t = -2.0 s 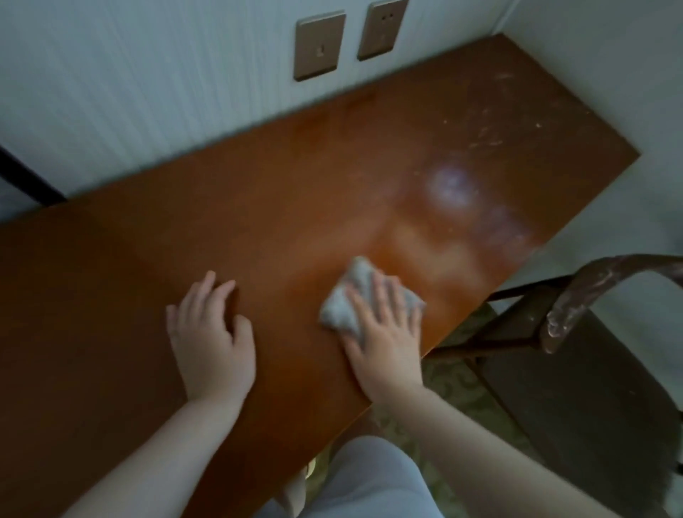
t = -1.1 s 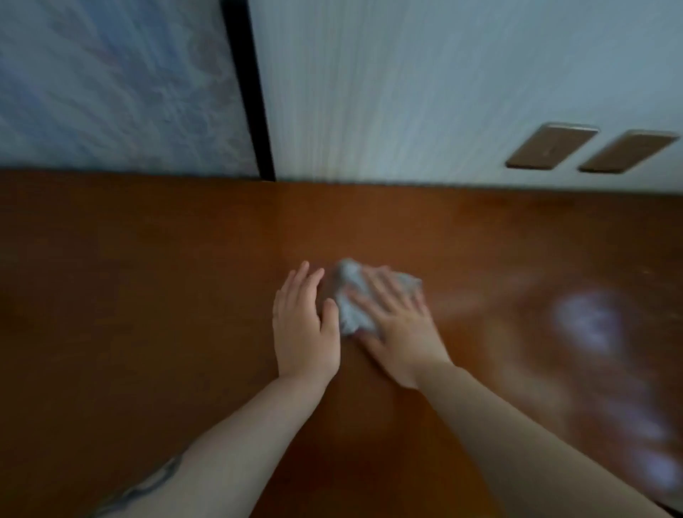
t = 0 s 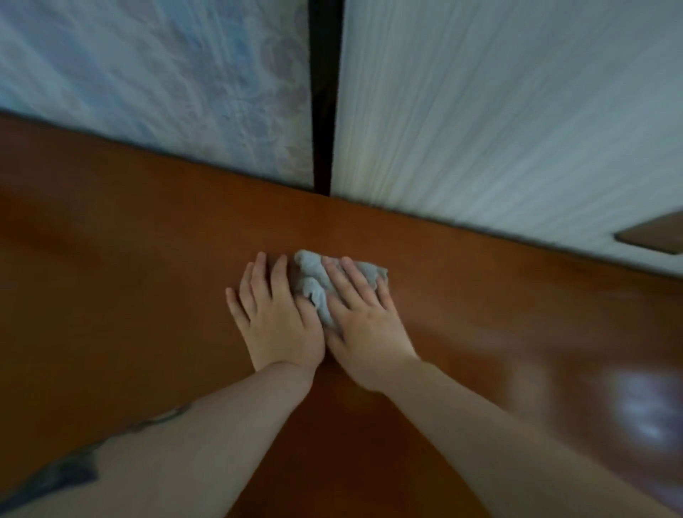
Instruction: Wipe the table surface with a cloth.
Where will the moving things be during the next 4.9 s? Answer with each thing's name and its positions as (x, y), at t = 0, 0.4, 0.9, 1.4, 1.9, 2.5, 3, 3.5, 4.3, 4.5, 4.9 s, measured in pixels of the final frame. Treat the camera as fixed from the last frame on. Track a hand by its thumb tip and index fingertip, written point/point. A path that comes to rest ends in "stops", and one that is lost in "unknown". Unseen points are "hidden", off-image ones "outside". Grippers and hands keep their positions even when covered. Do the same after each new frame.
light gray cloth: (335, 285) (354, 338) (503, 445) outside outside outside outside (556, 413) (612, 463) outside outside
left hand: (299, 289)/(282, 259) (299, 285)/(286, 259) (375, 367)/(381, 326) (535, 502)/(532, 437) (591, 495)/(583, 444) (577, 490)/(575, 440) (604, 502)/(580, 431) (557, 446)/(539, 391) (552, 425)/(533, 377) (551, 426)/(538, 379) outside/(674, 486)
right hand: (322, 314)/(317, 268) (329, 364)/(340, 311) (454, 425)/(504, 405) outside/(561, 516) outside outside outside/(588, 510) (536, 439)/(548, 388) (566, 471)/(590, 422) outside outside

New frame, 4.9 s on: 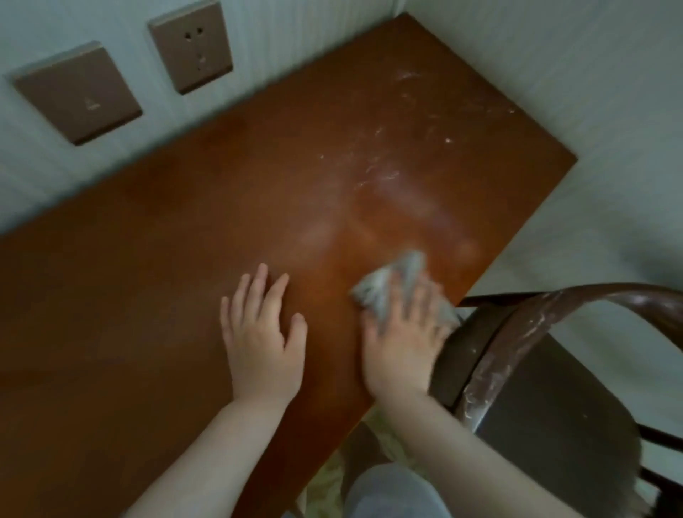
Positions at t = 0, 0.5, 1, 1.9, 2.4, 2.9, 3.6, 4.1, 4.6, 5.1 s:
light gray cloth: (406, 294) (322, 261) (439, 197) (384, 239) (270, 247) (321, 147) (307, 244) (393, 228) (434, 204) (370, 158)
left hand: (296, 308)/(286, 272) (301, 278)/(281, 247) (310, 275)/(288, 246) (286, 201)/(274, 172) (190, 233)/(170, 210) (206, 225)/(180, 203) (234, 236)/(228, 206) (327, 266)/(326, 235) (315, 206)/(310, 179) (345, 161)/(330, 136)
right hand: (366, 308)/(394, 267) (315, 291)/(301, 245) (411, 204)/(435, 176) (354, 259)/(364, 216) (259, 277)/(237, 236) (303, 164)/(311, 131) (292, 277)/(278, 233) (376, 253)/(375, 211) (401, 213)/(429, 182) (351, 179)/(348, 140)

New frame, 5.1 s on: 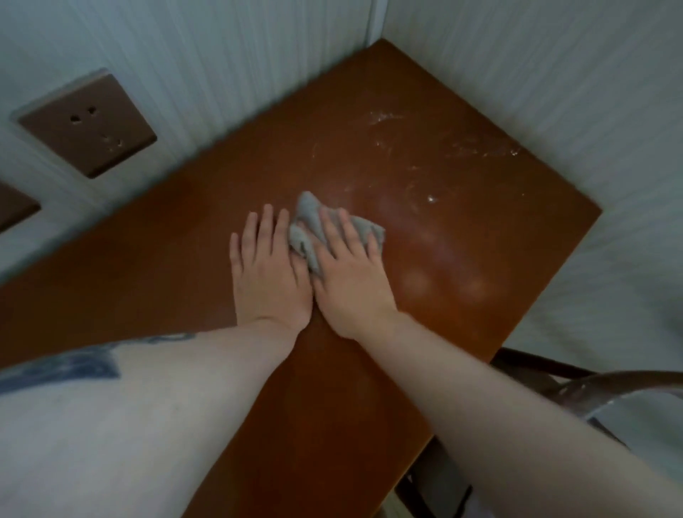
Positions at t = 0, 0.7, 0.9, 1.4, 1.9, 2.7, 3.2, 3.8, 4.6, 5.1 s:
light gray cloth: (331, 235) (380, 241) (490, 224) (529, 272) (468, 195) (489, 229) (489, 266) (371, 160) (399, 72) (326, 199)
left hand: (296, 244)/(282, 208) (308, 249)/(292, 212) (307, 248)/(292, 211) (401, 256)/(397, 218) (403, 258)/(389, 221) (404, 252)/(388, 211) (353, 229)/(343, 189) (283, 203)/(268, 168) (284, 201)/(270, 173) (268, 190)/(250, 158)
right hand: (307, 262)/(303, 215) (357, 261)/(368, 213) (460, 232)/(488, 201) (494, 267)/(539, 246) (438, 208)/(460, 171) (468, 231)/(492, 202) (454, 277)/(487, 242) (365, 186)/(352, 148) (376, 77)/(396, 55) (306, 236)/(307, 196)

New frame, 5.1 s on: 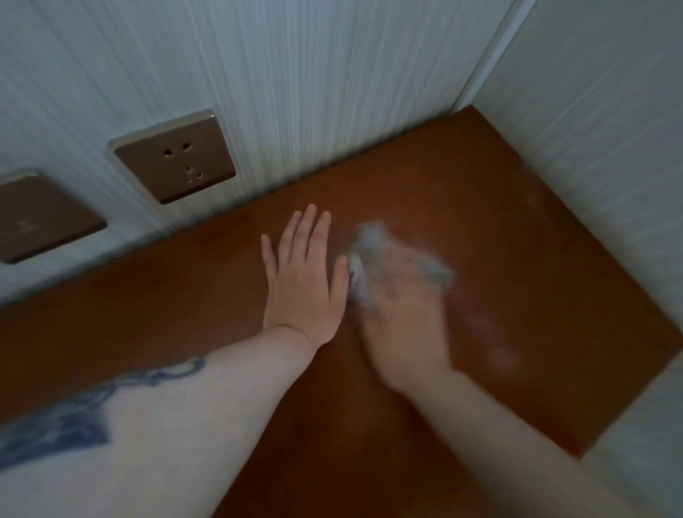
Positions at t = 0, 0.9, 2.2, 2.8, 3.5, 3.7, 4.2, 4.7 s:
light gray cloth: (392, 267) (551, 208) (132, 280) (93, 356) outside outside outside outside
left hand: (338, 252)/(323, 210) (318, 310)/(305, 269) (14, 429)/outside (5, 434)/outside outside outside outside outside/(209, 469)
right hand: (363, 303)/(371, 258) (528, 214)/(554, 193) (120, 309)/(104, 259) (67, 405)/(62, 340) outside outside outside outside/(338, 508)

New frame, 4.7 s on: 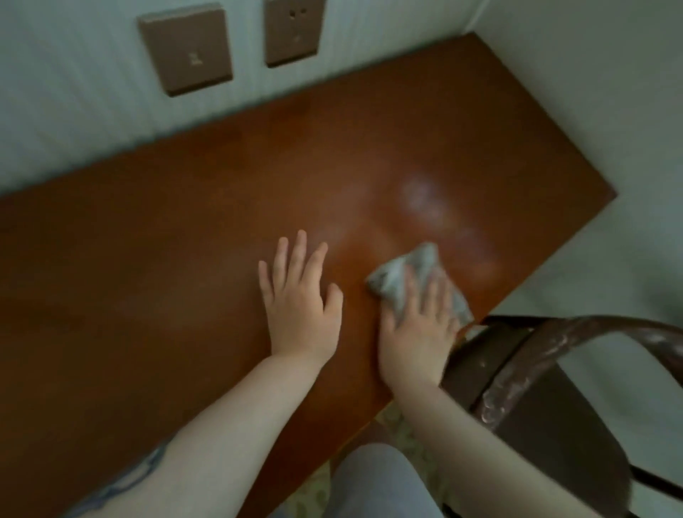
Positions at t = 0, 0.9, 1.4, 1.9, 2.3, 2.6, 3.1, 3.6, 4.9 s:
light gray cloth: (420, 286) (460, 265) (551, 198) (536, 194) (565, 181) (574, 187) (480, 175) (499, 138) (396, 64)
left hand: (333, 276)/(326, 238) (439, 227)/(428, 199) (441, 198)/(425, 168) (440, 199)/(423, 171) (439, 200)/(423, 172) (445, 198)/(423, 172) (444, 198)/(423, 172) (446, 197)/(424, 169) (351, 136)/(324, 116)
right hand: (384, 304)/(410, 264) (449, 293)/(436, 254) (530, 208)/(541, 184) (514, 208)/(522, 178) (541, 190)/(556, 167) (547, 192)/(567, 172) (469, 197)/(461, 163) (480, 154)/(489, 126) (388, 78)/(378, 60)

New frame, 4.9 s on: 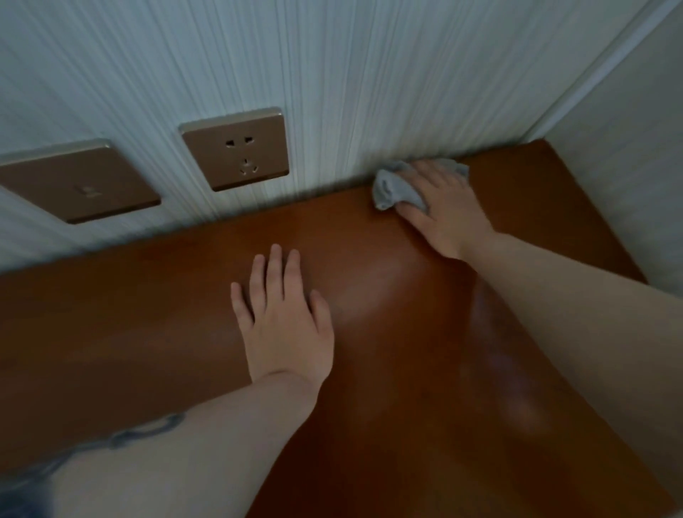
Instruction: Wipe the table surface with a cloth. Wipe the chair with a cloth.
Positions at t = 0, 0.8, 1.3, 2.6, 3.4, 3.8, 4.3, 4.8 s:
light gray cloth: (416, 184) (424, 234) (357, 442) outside outside outside outside outside
left hand: (312, 289)/(292, 249) (310, 288)/(291, 249) (204, 485)/(200, 416) outside outside outside outside outside
right hand: (398, 204)/(398, 171) (400, 253)/(415, 213) (314, 484)/(331, 408) outside outside outside outside outside

